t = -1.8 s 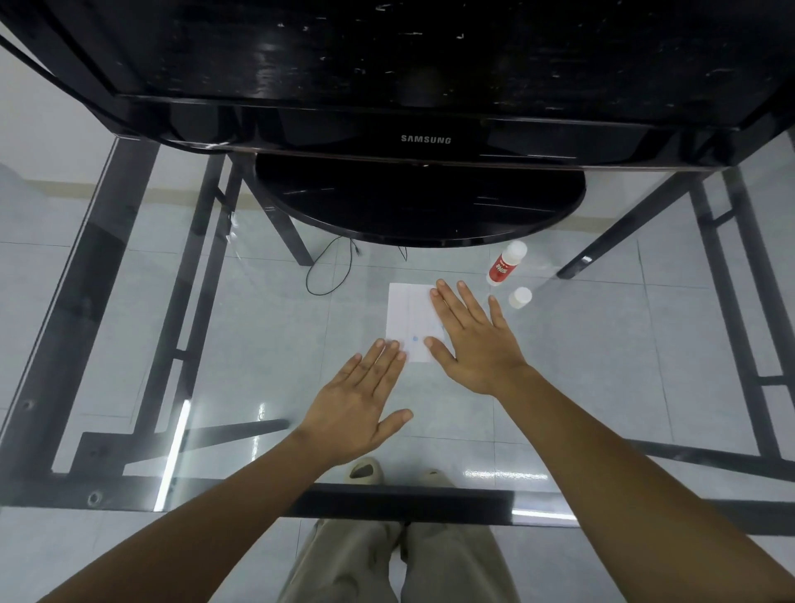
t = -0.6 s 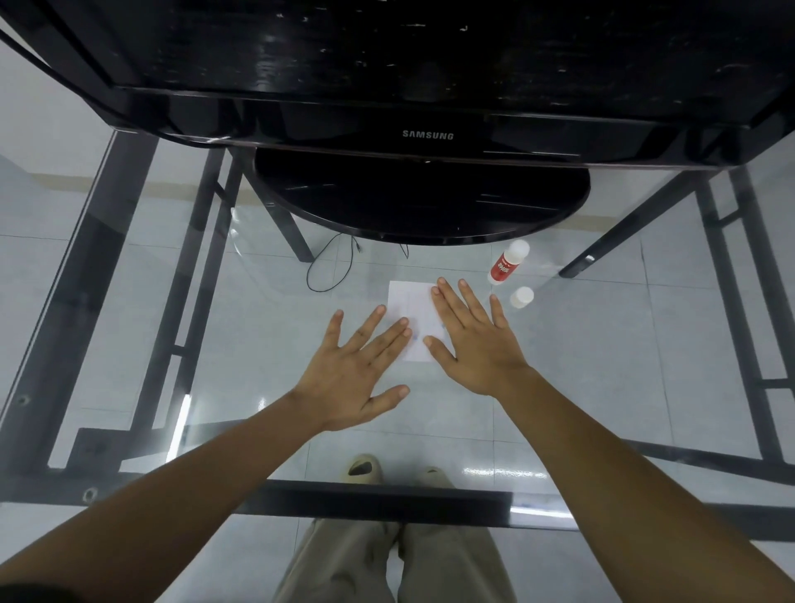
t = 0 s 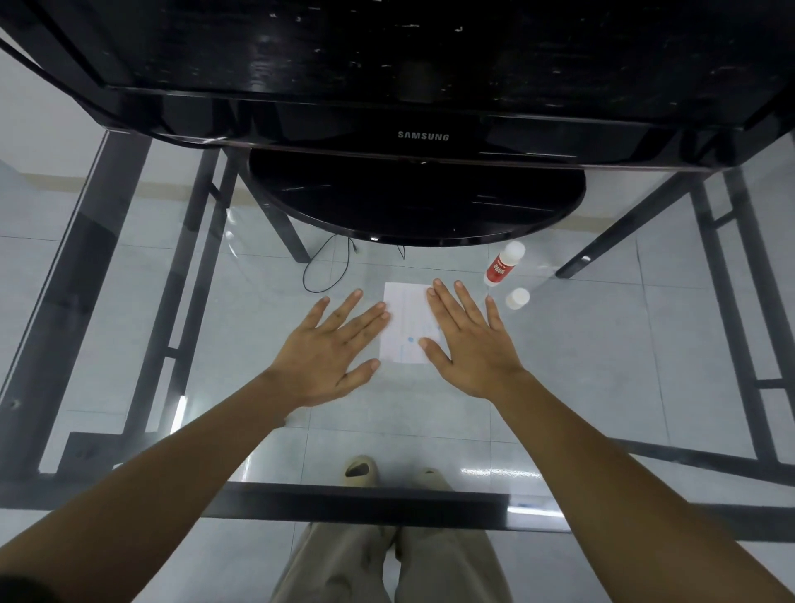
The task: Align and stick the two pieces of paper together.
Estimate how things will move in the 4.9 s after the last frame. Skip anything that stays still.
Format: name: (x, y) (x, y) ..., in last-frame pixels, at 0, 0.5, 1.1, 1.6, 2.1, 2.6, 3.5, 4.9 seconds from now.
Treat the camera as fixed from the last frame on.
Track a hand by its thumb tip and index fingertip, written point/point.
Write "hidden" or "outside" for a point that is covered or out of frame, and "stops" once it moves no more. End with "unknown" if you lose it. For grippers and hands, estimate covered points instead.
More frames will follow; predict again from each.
left hand: (376, 360)/(382, 311) (384, 346)/(390, 297) (384, 317)/(387, 271) (392, 331)/(392, 288) (391, 339)/(392, 297) stops
right hand: (424, 336)/(433, 287) (426, 337)/(434, 287) (425, 336)/(434, 286) (426, 337)/(436, 287) (419, 357)/(423, 309) (420, 375)/(409, 331) (423, 341)/(420, 296) (433, 327)/(442, 286)

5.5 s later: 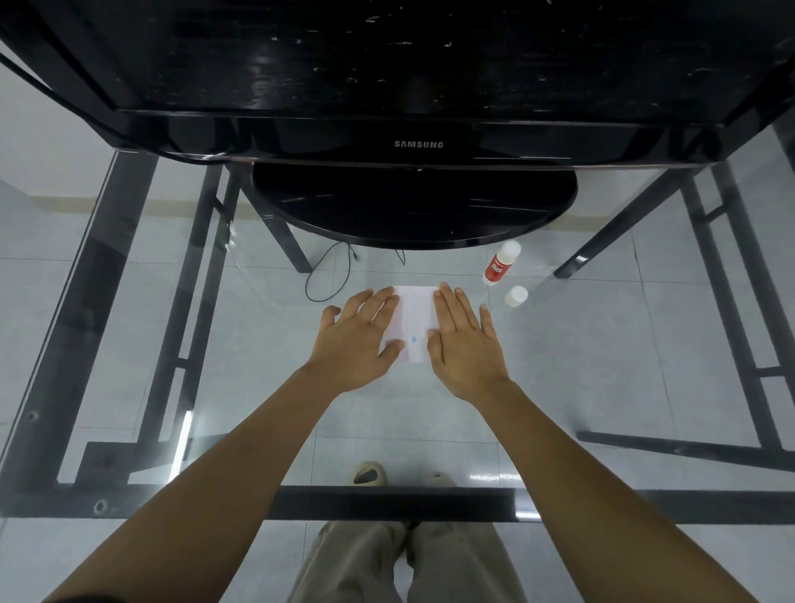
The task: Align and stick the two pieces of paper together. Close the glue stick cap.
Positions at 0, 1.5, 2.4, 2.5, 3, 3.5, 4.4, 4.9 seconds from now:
red and white glue stick: (501, 264) (505, 257) (463, 274) (477, 276) (524, 285) (502, 287) (529, 264) (513, 266)
left hand: (398, 338)/(389, 293) (504, 271)/(490, 252) (465, 300)/(455, 277) (471, 306)/(464, 280) (489, 309)/(490, 290) (445, 283)/(469, 338) (487, 291)/(476, 303) (478, 308)/(474, 287)
right hand: (432, 326)/(441, 288) (502, 355)/(535, 325) (505, 281)/(497, 265) (504, 279)/(496, 260) (526, 260)/(511, 280) (503, 272)/(486, 290) (531, 245)/(509, 263) (515, 256)/(494, 270)

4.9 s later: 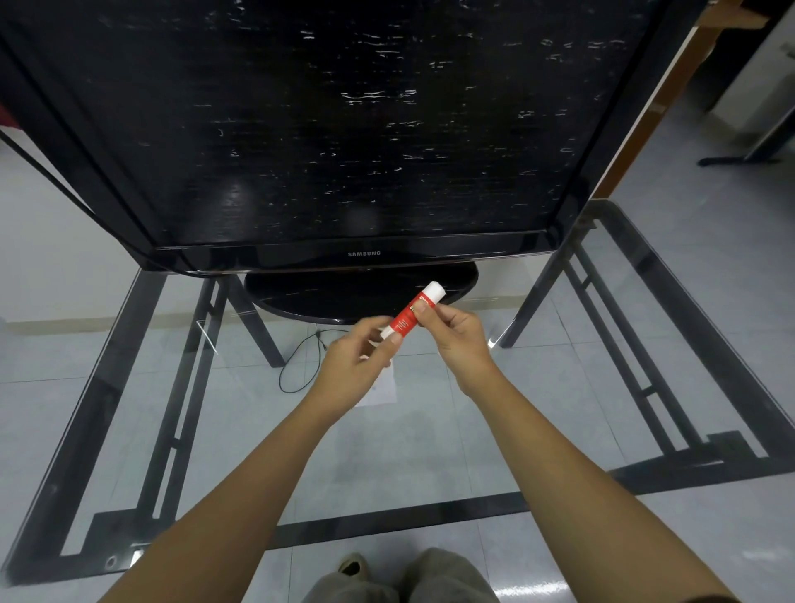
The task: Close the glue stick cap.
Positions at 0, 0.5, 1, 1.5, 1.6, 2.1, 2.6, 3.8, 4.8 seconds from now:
red and white glue stick: (412, 311) (396, 339) (378, 342) (381, 345) (383, 343) (385, 335) (391, 335) (409, 345) (409, 342)
small white glue stick cap: hidden hidden hidden (425, 324) (425, 320) (419, 308) (411, 312) (412, 334) (412, 331)
left hand: (399, 336)/(398, 328) (387, 360)/(381, 346) (370, 364)/(361, 348) (372, 366)/(364, 349) (372, 366)/(366, 347) (373, 356)/(368, 338) (383, 356)/(377, 339) (334, 368)/(317, 344) (334, 370)/(318, 346)
right hand: (415, 307)/(407, 316) (411, 365)/(420, 341) (441, 358)/(439, 336) (424, 328)/(422, 310) (424, 325)/(422, 305) (419, 317)/(414, 295) (410, 320)/(404, 296) (414, 343)/(410, 319) (407, 342)/(414, 319)

